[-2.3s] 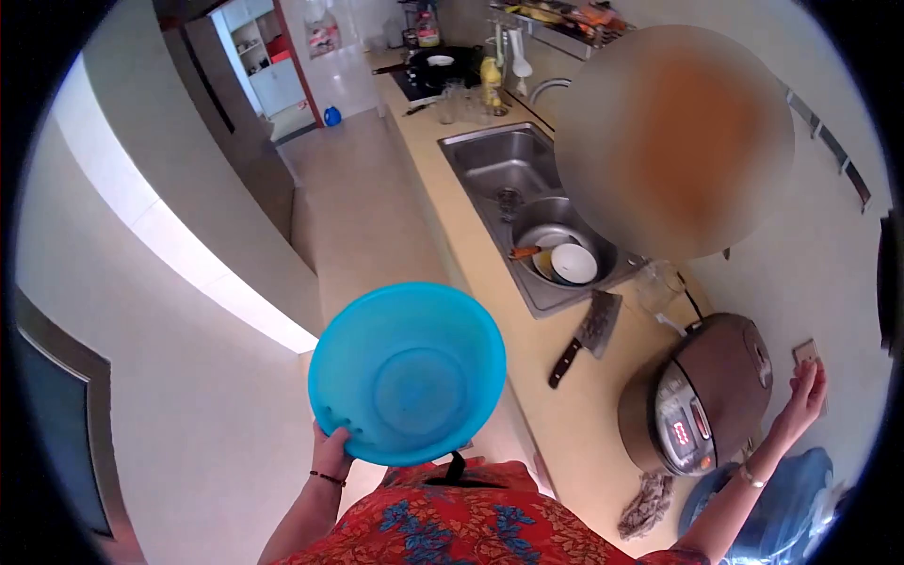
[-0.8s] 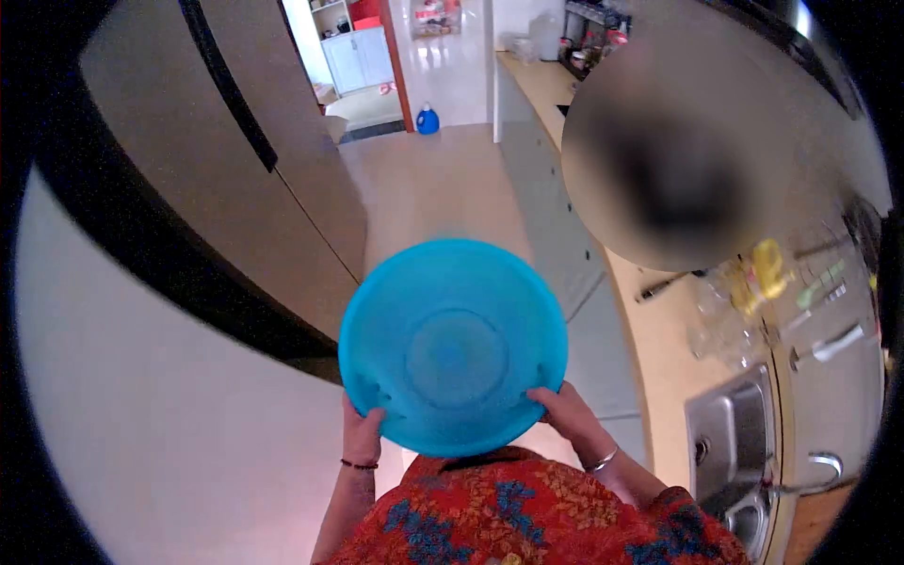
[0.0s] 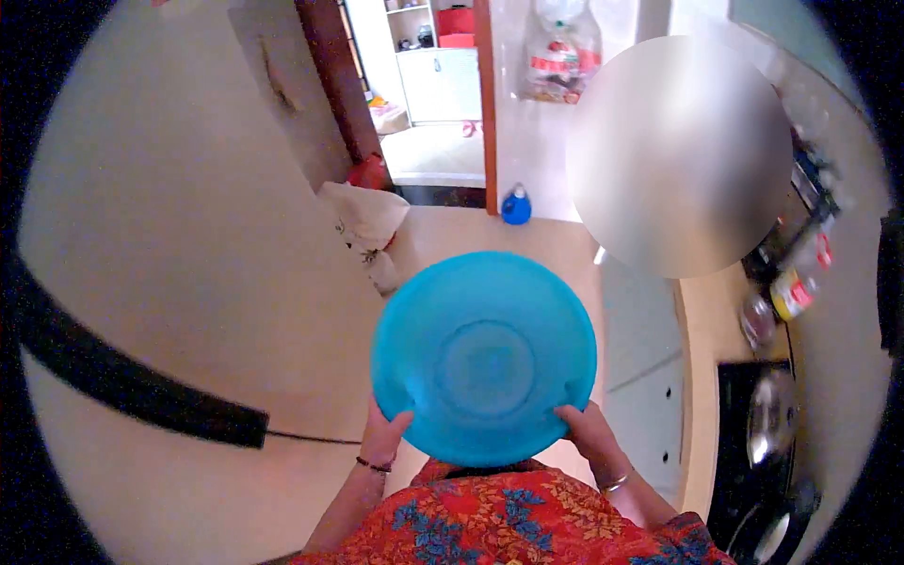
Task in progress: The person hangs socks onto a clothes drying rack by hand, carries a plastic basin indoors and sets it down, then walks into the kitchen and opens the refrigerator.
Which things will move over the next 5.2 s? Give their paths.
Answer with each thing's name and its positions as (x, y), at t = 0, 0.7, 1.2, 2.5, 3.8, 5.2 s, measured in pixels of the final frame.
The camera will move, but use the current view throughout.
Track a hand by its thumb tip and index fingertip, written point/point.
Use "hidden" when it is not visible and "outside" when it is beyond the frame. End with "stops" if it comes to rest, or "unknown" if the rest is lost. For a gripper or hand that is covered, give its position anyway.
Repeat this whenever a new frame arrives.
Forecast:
blue plastic basin: (484, 359) (424, 110) (405, 75) (356, 61) (358, 77) (389, 109)
left hand: (410, 414)/(393, 381) (388, 134)/(379, 134) (381, 84)/(376, 89) (313, 70)/(313, 75) (368, 81)/(364, 89) (422, 93)/(427, 101)
right hand: (559, 408)/(554, 400) (461, 122)/(461, 130) (433, 83)/(435, 89) (376, 57)/(375, 62) (360, 72)/(361, 76) (378, 104)/(379, 109)

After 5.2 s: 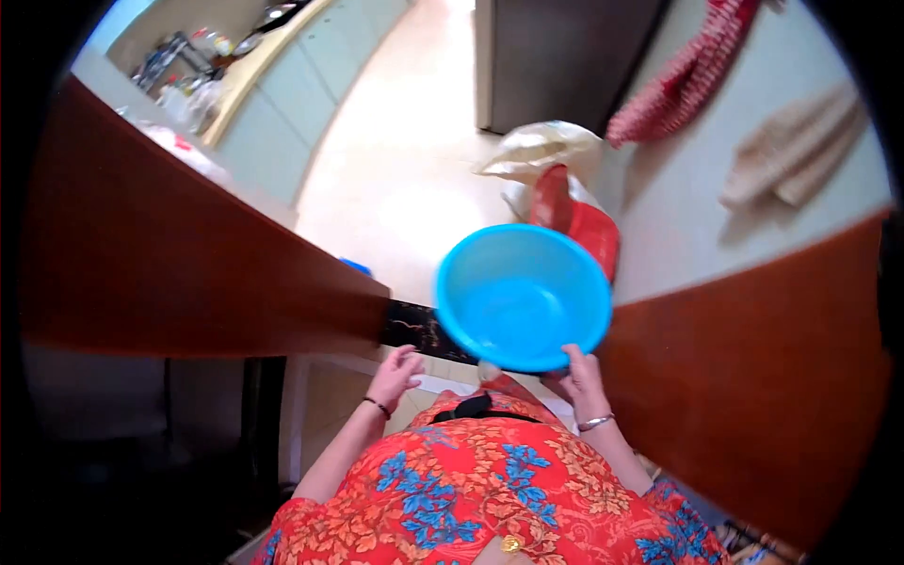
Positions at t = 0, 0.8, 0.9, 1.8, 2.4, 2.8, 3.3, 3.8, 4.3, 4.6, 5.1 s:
blue plastic basin: (523, 299) (564, 205) (564, 205) hidden hidden hidden hidden hidden hidden hidden hidden
left hand: (418, 356)/(414, 348) (362, 197)/(366, 203) (357, 185)/(363, 192) (318, 109)/(318, 118) (297, 90)/(299, 92) (344, 30)/(346, 33) (352, 34)/(352, 39) outside outside outside outside
right hand: (565, 344)/(560, 339) (529, 237)/(533, 246) (505, 236)/(508, 244) (417, 69)/(421, 74) (420, 36)/(421, 40) (427, 27)/(432, 32) outside outside outside outside outside

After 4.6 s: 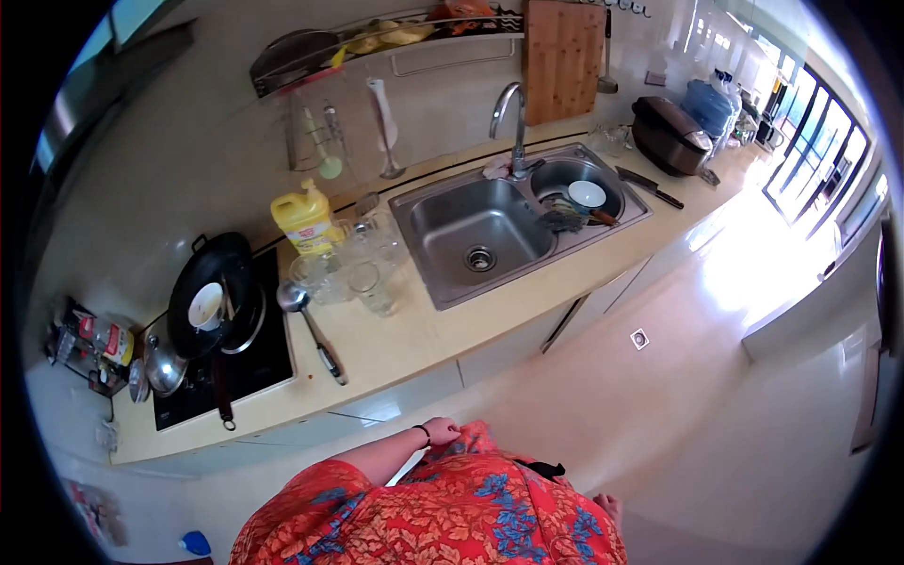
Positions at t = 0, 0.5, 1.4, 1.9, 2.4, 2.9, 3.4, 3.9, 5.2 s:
left hand: (458, 438)/(454, 438) (510, 388)/(505, 394) (610, 361)/(602, 372) (604, 410)/(596, 419) (568, 491)/(564, 494) (509, 507)/(508, 508) outside unknown
right hand: (600, 495)/(591, 502) (618, 434)/(618, 441) (653, 282)/(654, 292) (632, 308)/(637, 315) (598, 352)/(602, 351) (502, 404)/(509, 405) (373, 491)/(385, 490) outside unknown

